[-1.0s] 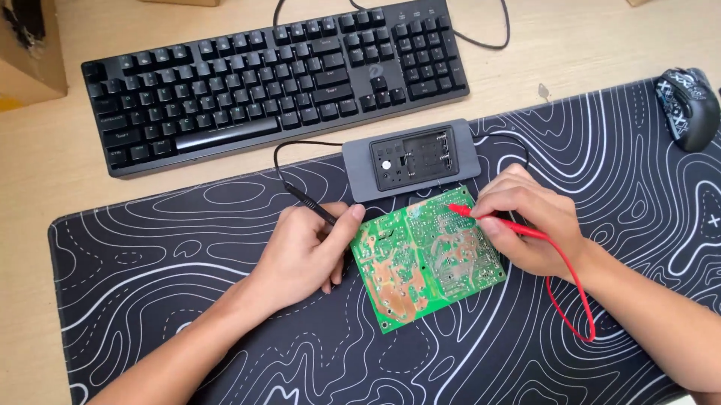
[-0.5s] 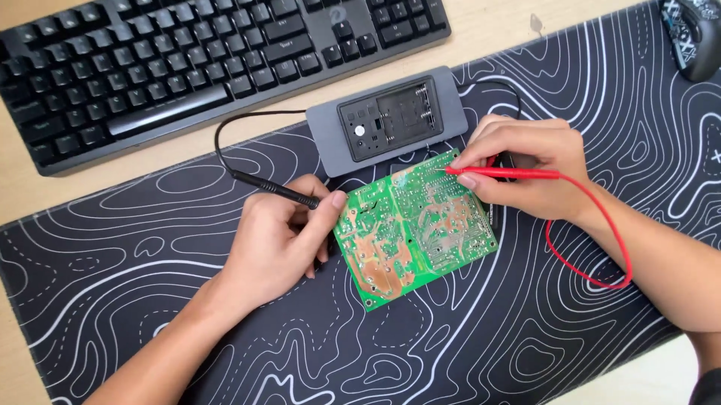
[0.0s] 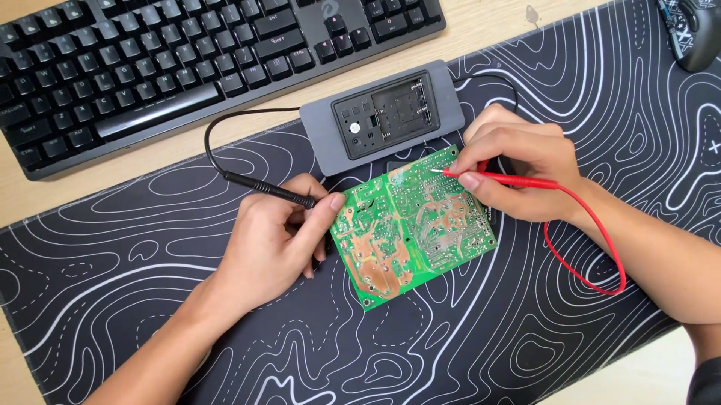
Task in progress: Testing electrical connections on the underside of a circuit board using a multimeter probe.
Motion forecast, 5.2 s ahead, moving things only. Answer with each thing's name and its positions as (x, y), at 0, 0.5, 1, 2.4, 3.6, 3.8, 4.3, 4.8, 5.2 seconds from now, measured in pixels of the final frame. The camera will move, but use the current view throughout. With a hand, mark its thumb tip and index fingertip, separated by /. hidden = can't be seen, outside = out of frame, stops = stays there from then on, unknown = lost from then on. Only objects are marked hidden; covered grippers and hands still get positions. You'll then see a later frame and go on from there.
red multimeter probe: (501, 179) (494, 177) (496, 178) (508, 178) (512, 173) (515, 169) (526, 183) (530, 200) (531, 202)
black multimeter probe: (272, 190) (272, 190) (272, 190) (273, 192) (281, 182) stops
left hand: (332, 203)/(333, 224) (333, 201)/(333, 221) (332, 201)/(334, 219) (332, 203)/(333, 220) (329, 230)/(330, 235) (329, 228)/(332, 233) (329, 229)/(321, 240) (349, 271)/(310, 267) (352, 274)/(325, 272)
right hand: (459, 170)/(454, 174) (450, 175)/(442, 175) (451, 178)/(443, 180) (462, 175)/(448, 177) (466, 168)/(452, 172) (470, 159)/(459, 167) (473, 168)/(469, 186) (476, 191)/(471, 202) (479, 192)/(470, 200)

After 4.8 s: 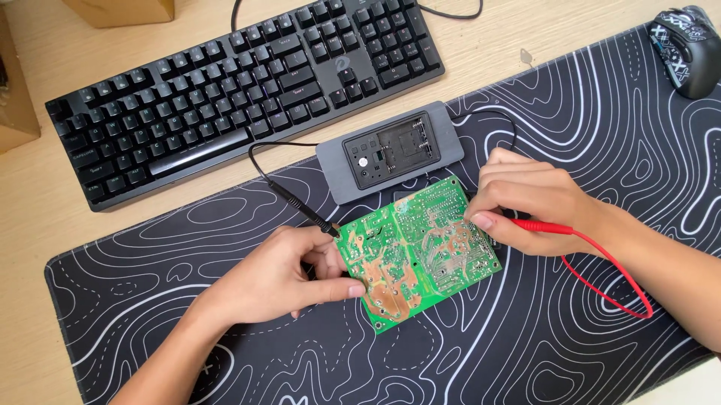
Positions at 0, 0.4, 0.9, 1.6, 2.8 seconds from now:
red multimeter probe: (525, 224) (527, 226) (531, 227) (521, 228) (476, 263)
left hand: (360, 293)/(324, 288) (362, 296)/(337, 293) (359, 292)/(338, 292) (367, 293)/(346, 295) (369, 294)/(345, 295)
right hand: (474, 216)/(471, 226) (477, 217)/(471, 225) (479, 218)/(471, 224) (471, 219)/(465, 225) (437, 279)/(431, 264)

